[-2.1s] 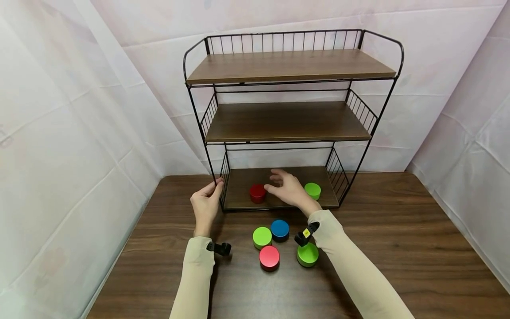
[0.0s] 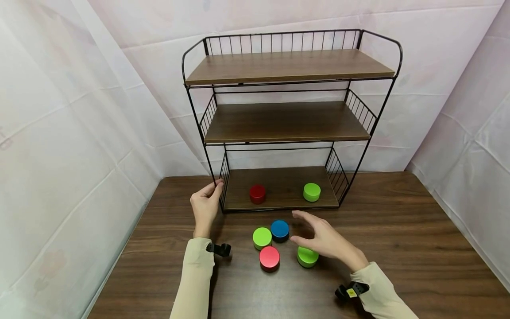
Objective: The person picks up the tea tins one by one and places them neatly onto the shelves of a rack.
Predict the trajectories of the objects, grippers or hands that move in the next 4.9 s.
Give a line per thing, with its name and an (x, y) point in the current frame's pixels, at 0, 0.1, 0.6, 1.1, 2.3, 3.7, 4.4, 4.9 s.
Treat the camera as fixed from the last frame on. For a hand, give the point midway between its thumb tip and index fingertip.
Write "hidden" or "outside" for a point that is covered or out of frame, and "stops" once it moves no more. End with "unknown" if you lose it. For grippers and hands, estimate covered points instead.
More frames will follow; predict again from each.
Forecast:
right hand: (286, 226) (287, 227) (289, 231) (285, 229) (276, 225) stops

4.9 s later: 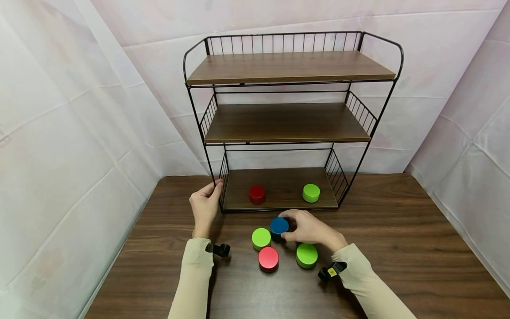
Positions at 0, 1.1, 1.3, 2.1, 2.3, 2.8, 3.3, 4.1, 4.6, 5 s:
blue tea tin: (279, 228) (283, 220) (283, 219) (286, 206) (287, 203) (291, 189) (301, 173) (314, 152) (320, 140) (325, 131)
right hand: (274, 228) (278, 219) (278, 218) (281, 205) (282, 202) (285, 188) (295, 173) (310, 150) (315, 138) (320, 127)

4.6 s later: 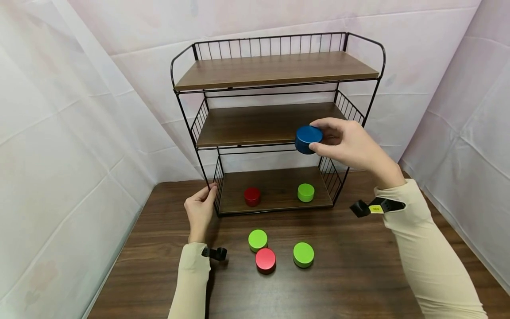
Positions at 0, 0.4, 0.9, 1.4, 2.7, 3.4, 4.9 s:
blue tea tin: (308, 140) (313, 130) (316, 126) (317, 125) stops
right hand: (304, 138) (308, 127) (311, 121) (312, 120) (317, 117) (322, 117) (315, 177)

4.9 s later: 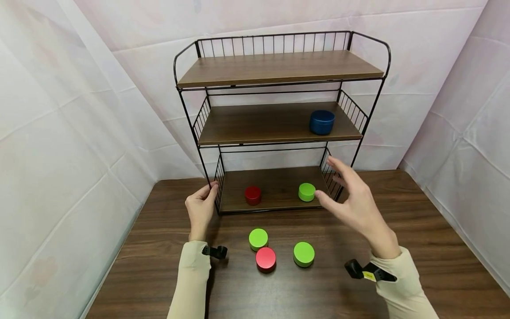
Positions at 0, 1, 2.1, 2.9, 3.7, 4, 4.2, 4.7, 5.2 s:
right hand: (317, 177) (271, 221) (269, 227) (266, 231) (257, 232) (252, 234) (250, 235) (247, 236) (246, 238)

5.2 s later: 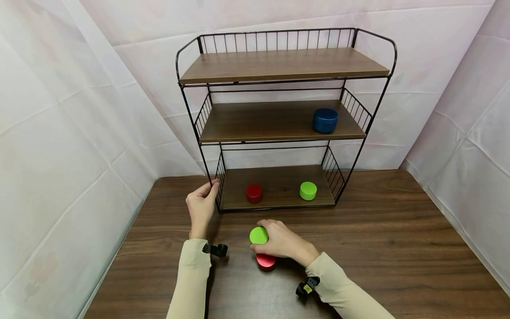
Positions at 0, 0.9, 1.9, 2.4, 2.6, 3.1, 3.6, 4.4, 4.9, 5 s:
lime green tea tin: (259, 237) (261, 231) (264, 216) (262, 209) (260, 207) (259, 196) (259, 182) (257, 160) (253, 145) (253, 141)
right hand: (247, 237) (251, 231) (253, 215) (250, 208) (250, 206) (248, 194) (247, 181) (246, 157) (243, 139) (243, 135)

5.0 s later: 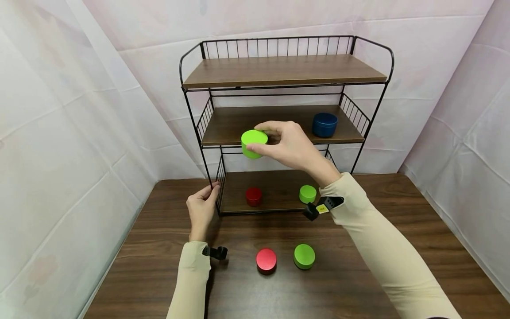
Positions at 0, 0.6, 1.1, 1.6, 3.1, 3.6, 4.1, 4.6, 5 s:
lime green tea tin: (254, 144) (253, 132) (250, 128) (249, 127) (244, 124) stops
right hand: (244, 138) (242, 126) (240, 122) (239, 120) (240, 120) (239, 120) (244, 120) (261, 131) (279, 157)

